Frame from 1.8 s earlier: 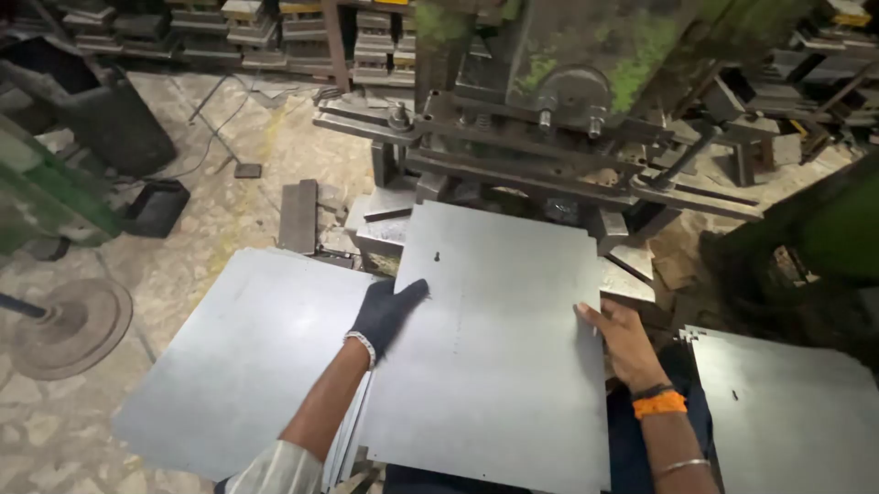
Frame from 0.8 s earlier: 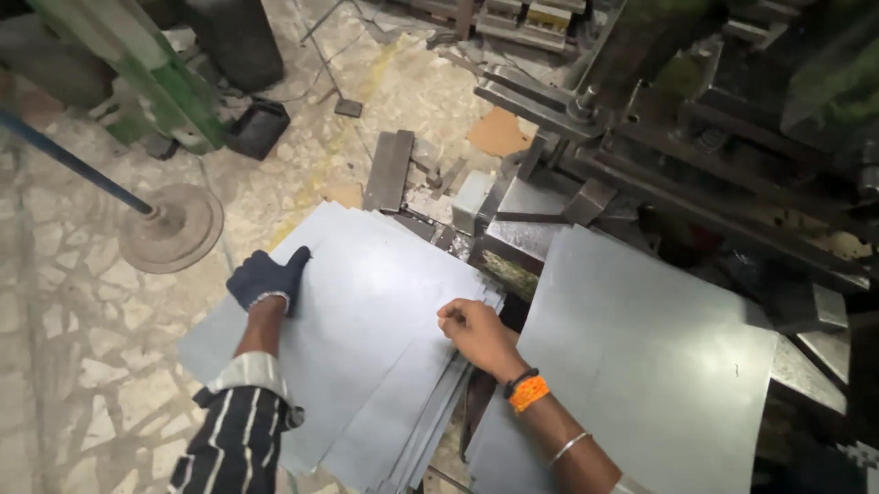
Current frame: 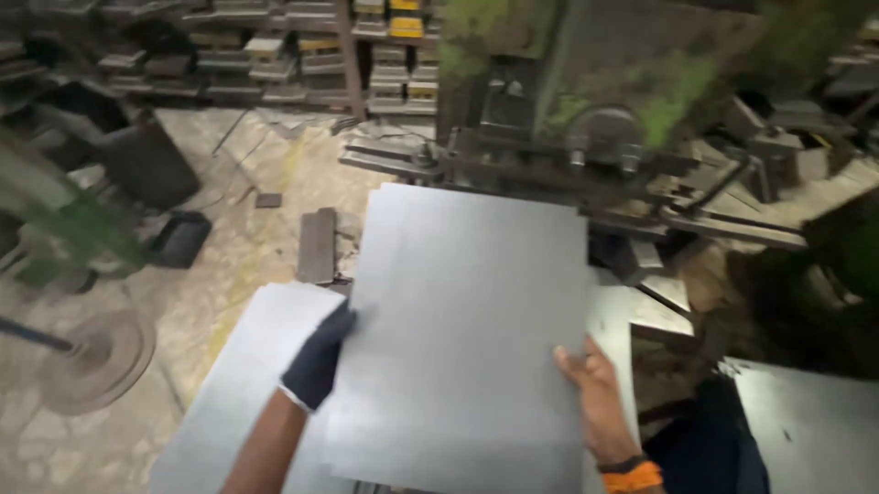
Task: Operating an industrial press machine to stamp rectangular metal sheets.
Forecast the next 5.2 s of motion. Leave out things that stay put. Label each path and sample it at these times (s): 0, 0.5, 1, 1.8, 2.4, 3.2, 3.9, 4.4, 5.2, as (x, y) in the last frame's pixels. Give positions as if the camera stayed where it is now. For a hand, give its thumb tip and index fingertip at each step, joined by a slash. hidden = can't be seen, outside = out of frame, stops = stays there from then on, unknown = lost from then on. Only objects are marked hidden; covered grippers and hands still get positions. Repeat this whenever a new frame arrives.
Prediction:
rectangular metal sheet: (467, 336) (561, 286) (570, 261) (566, 257) (549, 269) (518, 353) stops
rectangular metal sheet: (247, 391) (247, 391) (247, 391) (247, 391) (247, 391) (247, 391) (311, 404) (314, 382) (563, 277)
left hand: (344, 325)/(353, 305) (487, 259)/(468, 248) (487, 227)/(471, 224) (490, 221)/(470, 221) (488, 224)/(468, 220) (401, 315)/(395, 295) (262, 342)/(230, 367) (224, 312)/(212, 338) (479, 277)/(466, 262)
right hand: (560, 357)/(559, 331) (644, 279)/(648, 267) (648, 248)/(654, 251) (632, 240)/(635, 244) (627, 251)/(633, 236) (567, 347)/(571, 327) (380, 383)/(374, 372) (437, 344)/(431, 339) (639, 285)/(644, 266)

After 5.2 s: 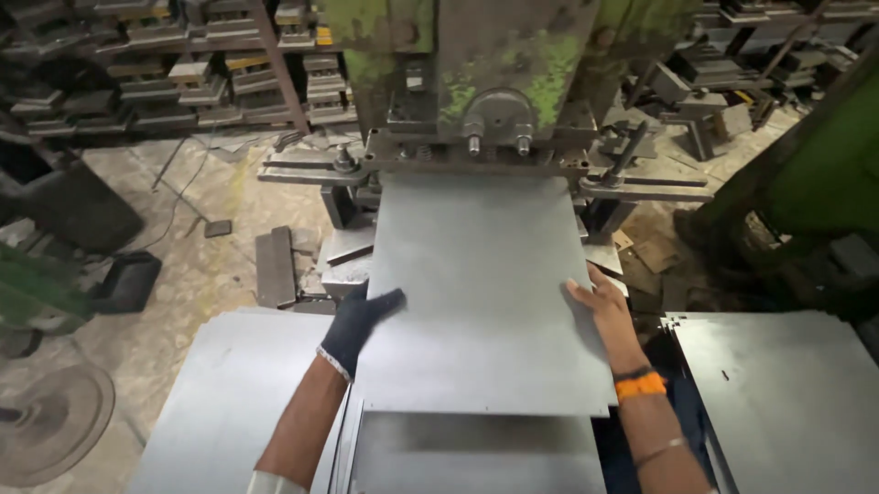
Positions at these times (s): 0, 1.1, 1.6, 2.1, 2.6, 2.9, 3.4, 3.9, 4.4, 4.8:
rectangular metal sheet: (481, 288) (487, 253) (479, 265) (483, 364) (459, 366) stops
rectangular metal sheet: (233, 405) (233, 405) (233, 405) (233, 405) (233, 405) (233, 405) (258, 445) (296, 386) (492, 305) (487, 259)
left hand: (401, 298)/(389, 282) (409, 235)/(395, 237) (410, 235)/(392, 233) (405, 317)/(395, 313) (337, 324)/(338, 319) (289, 342)/(270, 328) (190, 393)/(166, 422) (205, 348)/(211, 366) (418, 309)/(418, 289) (415, 235)/(405, 233)
right hand: (565, 282)/(571, 260) (563, 236)/(567, 224) (560, 237)/(565, 224) (572, 313)/(574, 307) (502, 314)/(500, 297) (335, 362)/(326, 351) (316, 406)/(311, 399) (396, 371)/(376, 368) (583, 294)/(589, 273) (567, 230)/(572, 221)

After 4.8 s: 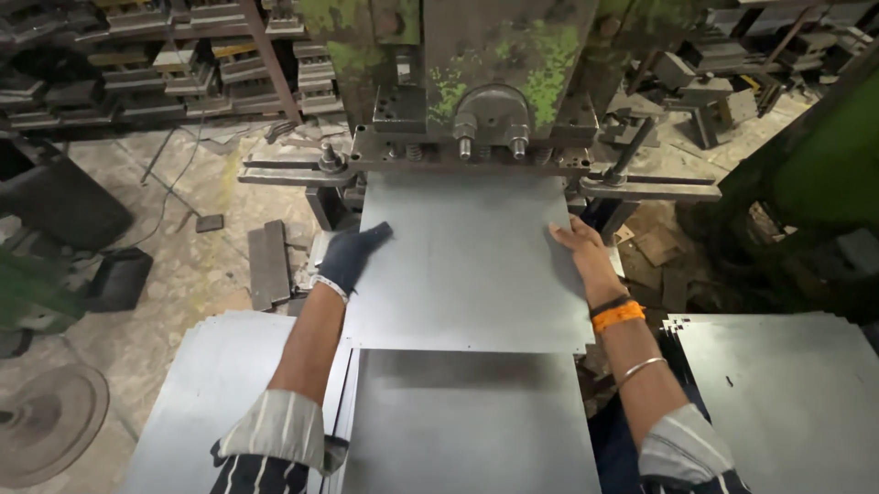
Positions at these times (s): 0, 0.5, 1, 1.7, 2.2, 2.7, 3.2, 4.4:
rectangular metal sheet: (467, 258) (470, 252) (463, 250) (452, 304) (439, 386) stops
rectangular metal sheet: (227, 405) (227, 405) (227, 405) (227, 405) (227, 405) (227, 405) (247, 454) (482, 286)
left hand: (393, 231)/(383, 228) (391, 225)/(379, 222) (392, 218)/(377, 220) (382, 287)/(358, 258) (310, 333)/(299, 315) (270, 376)/(243, 354) (155, 421)/(119, 452) (409, 284)/(395, 274)
right hand: (552, 225)/(558, 215) (551, 219)/(554, 212) (548, 221)/(551, 220) (541, 289)/(553, 263) (526, 350)/(542, 316) (303, 389)/(292, 371) (306, 407)/(306, 392) (560, 277)/(562, 266)

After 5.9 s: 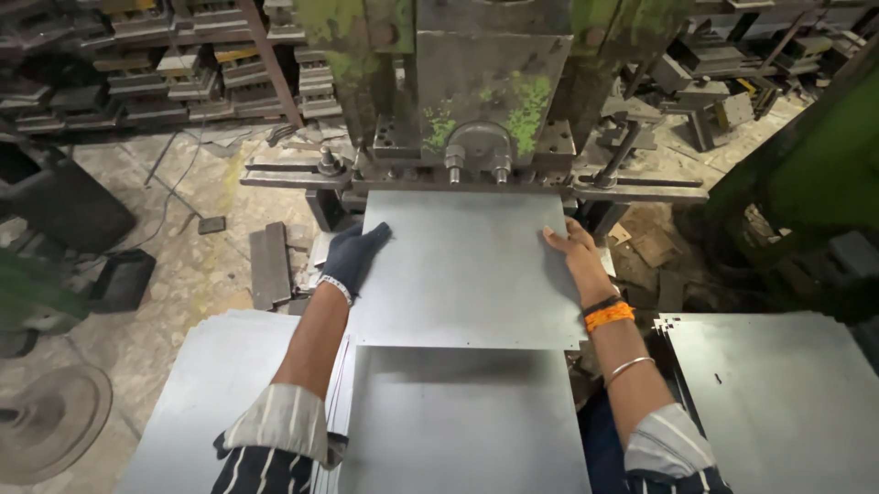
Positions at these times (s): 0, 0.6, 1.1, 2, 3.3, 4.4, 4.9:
rectangular metal sheet: (464, 268) (445, 398) (450, 442) stops
rectangular metal sheet: (227, 405) (227, 405) (227, 405) (205, 462) (462, 289) (457, 270) (451, 277)
left hand: (398, 227)/(384, 226) (355, 384)/(353, 365) (264, 355)/(268, 350) (94, 423)/(87, 463) (357, 259)/(355, 249) (384, 236)/(372, 237) (384, 235)/(371, 237)
right hand: (546, 229)/(551, 219) (535, 401)/(550, 351) (454, 377)/(451, 344) (255, 432)/(250, 413) (554, 266)/(558, 252) (538, 232)/(541, 233) (532, 234)/(535, 231)

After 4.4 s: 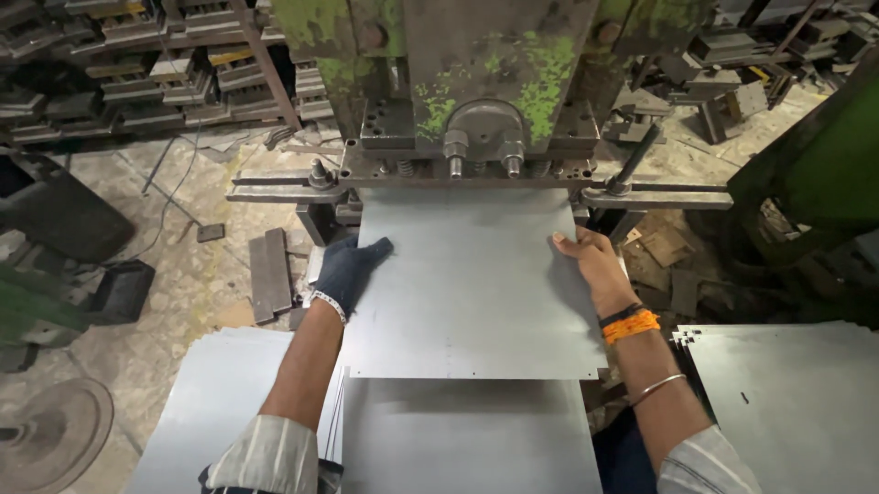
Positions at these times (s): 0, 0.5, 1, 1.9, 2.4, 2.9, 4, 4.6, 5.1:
rectangular metal sheet: (471, 277) (464, 284) (461, 310) (448, 413) (438, 422) stops
rectangular metal sheet: (220, 412) (220, 412) (220, 412) (220, 412) (220, 412) outside (427, 370) (447, 273) (451, 275)
left hand: (396, 243)/(383, 244) (396, 241)/(382, 243) (389, 289)/(370, 268) (387, 347)/(338, 307) (296, 355)/(298, 351) (148, 434)/(84, 458) (334, 387)/(341, 366) (374, 255)/(358, 253) (367, 259)/(358, 252)
right hand: (556, 236)/(558, 237) (549, 238)/(552, 235) (563, 281)/(565, 253) (514, 369)/(551, 342) (353, 418)/(362, 374) (252, 432)/(256, 403) (533, 362)/(525, 335) (535, 242)/(539, 228) (533, 241)/(539, 232)

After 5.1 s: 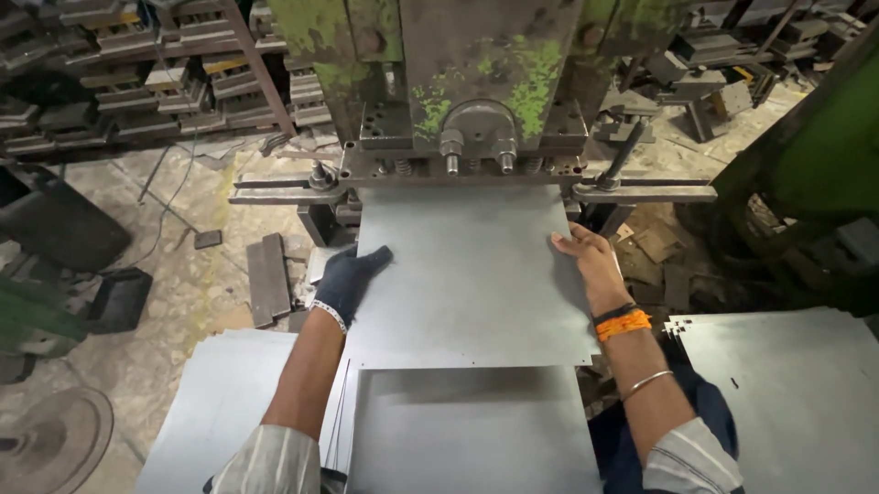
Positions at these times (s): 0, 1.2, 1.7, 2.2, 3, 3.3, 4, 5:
rectangular metal sheet: (467, 272) (475, 379) (467, 387) (482, 363) stops
rectangular metal sheet: (220, 419) (220, 419) (220, 419) (220, 419) (220, 419) (220, 419) (220, 419) outside
left hand: (385, 257)/(373, 251) (391, 395)/(371, 367) (392, 349)/(358, 327) (254, 379)/(213, 370) (223, 416)/(169, 408) (186, 410)/(156, 433) (155, 433)/(131, 428) (130, 464)/outside
right hand: (549, 236)/(554, 227) (572, 371)/(579, 337) (496, 357)/(488, 337) (292, 415)/(301, 376) (305, 445)/(304, 439) (308, 460)/(319, 450) (289, 479)/(290, 457) outside/(320, 464)

